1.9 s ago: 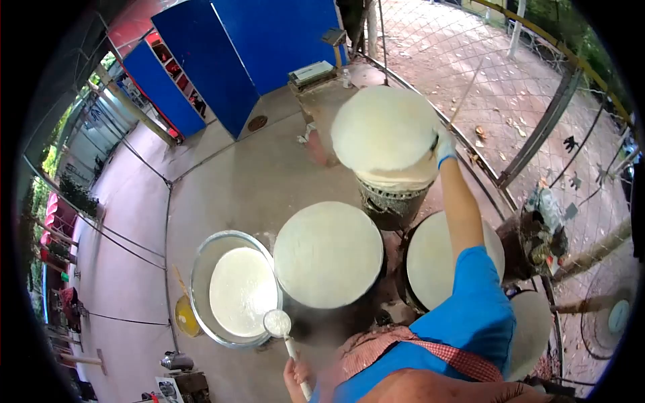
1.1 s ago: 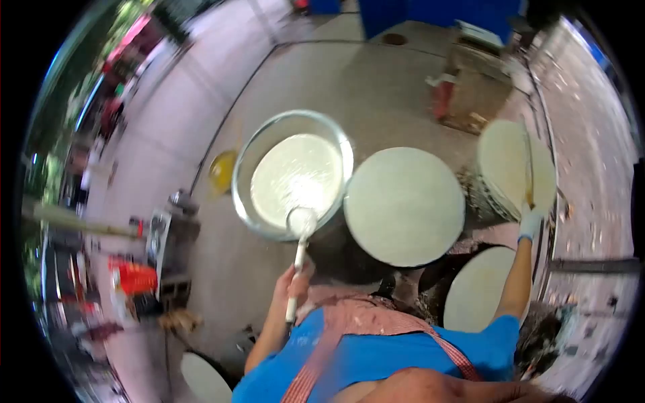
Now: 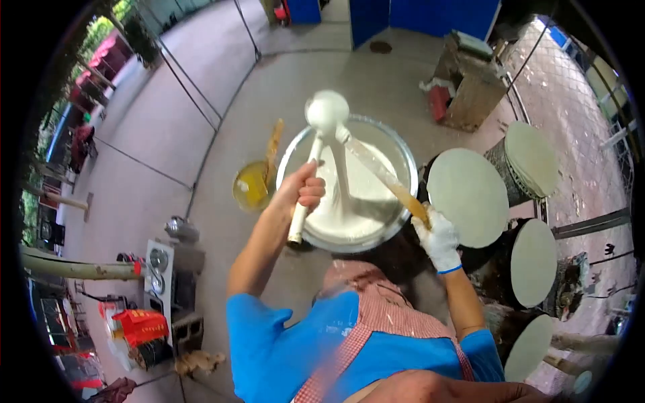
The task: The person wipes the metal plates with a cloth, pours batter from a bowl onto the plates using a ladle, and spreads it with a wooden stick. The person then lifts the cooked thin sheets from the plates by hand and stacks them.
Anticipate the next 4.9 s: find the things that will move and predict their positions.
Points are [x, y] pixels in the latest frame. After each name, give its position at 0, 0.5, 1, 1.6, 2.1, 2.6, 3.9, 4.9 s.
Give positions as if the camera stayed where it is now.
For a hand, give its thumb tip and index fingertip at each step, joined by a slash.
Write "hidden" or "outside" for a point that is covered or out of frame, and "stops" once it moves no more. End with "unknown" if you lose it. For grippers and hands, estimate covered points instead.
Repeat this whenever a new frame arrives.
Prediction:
metal ladle with white handle: [317, 147] [329, 110] [492, 267] outside outside outside [508, 389] [515, 389]
long flat wooden stick: [385, 177] [386, 165] [480, 312] outside outside outside outside outside
left hand: [312, 163]/[322, 165] [315, 134]/[316, 139] [481, 263]/[480, 268] outside outside outside [504, 392]/[509, 384] [507, 393]/[510, 388]
right hand: [416, 219]/[427, 206] [403, 213]/[411, 200] [458, 344]/[459, 340] outside outside outside outside outside

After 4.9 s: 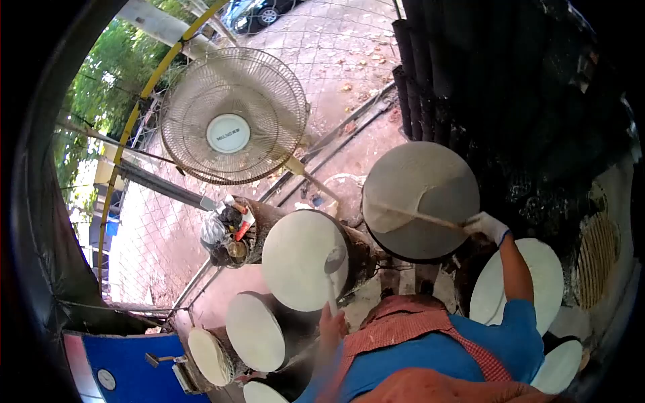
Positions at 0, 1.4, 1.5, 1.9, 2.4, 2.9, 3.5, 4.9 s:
metal ladle with white handle: [332, 287] [302, 305] [301, 310] [296, 316] [317, 303] [312, 295] [314, 295] [350, 308]
long flat wooden stick: [421, 217] [415, 274] [425, 277] [434, 252] [418, 267] [463, 206] [463, 215] [391, 280]
left hand: [342, 312]/[336, 302] [305, 337]/[302, 320] [304, 340]/[302, 323] [303, 344]/[300, 328] [319, 330]/[318, 322] [321, 324]/[321, 314] [315, 318]/[312, 325] [350, 320]/[360, 317]
right hand: [459, 220]/[456, 217] [416, 307]/[426, 299] [416, 307]/[427, 300] [431, 290]/[437, 286] [428, 292]/[435, 285] [455, 236]/[457, 234] [464, 253]/[471, 247] [410, 314]/[419, 300]

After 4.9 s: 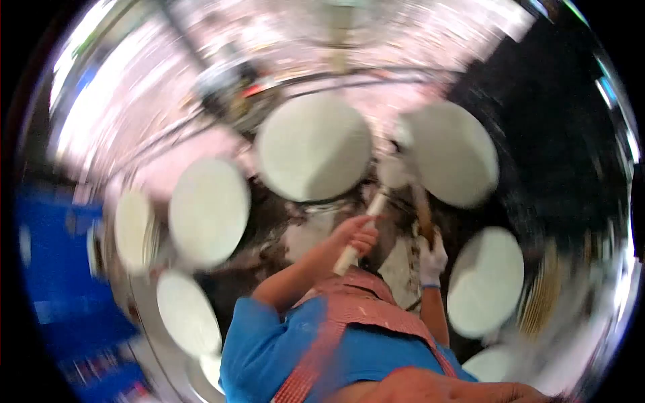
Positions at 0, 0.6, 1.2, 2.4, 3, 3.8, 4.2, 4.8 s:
metal ladle with white handle: [377, 204] [259, 332] [233, 344] [263, 355] [257, 369] [240, 369] [229, 370] outside
long flat wooden stick: [419, 196] [285, 216] [273, 267] [171, 242] [90, 231] [117, 171] [131, 176] [183, 372]
thin round cooked sheet: [209, 212] [209, 212] [209, 212] [182, 215] [123, 206] [130, 232] stops
left hand: [370, 217]/[383, 218] [269, 345]/[270, 337] [243, 358]/[243, 348] [276, 364]/[273, 355] [270, 378]/[267, 370] [247, 371]/[245, 368] [239, 375]/[236, 370] outside/[244, 402]
right hand: [426, 237]/[436, 228] [329, 242]/[336, 230] [319, 273]/[319, 258] [188, 198]/[180, 195] [101, 187]/[97, 181] [136, 194]/[137, 196] [148, 191]/[154, 187] [175, 361]/[172, 353]

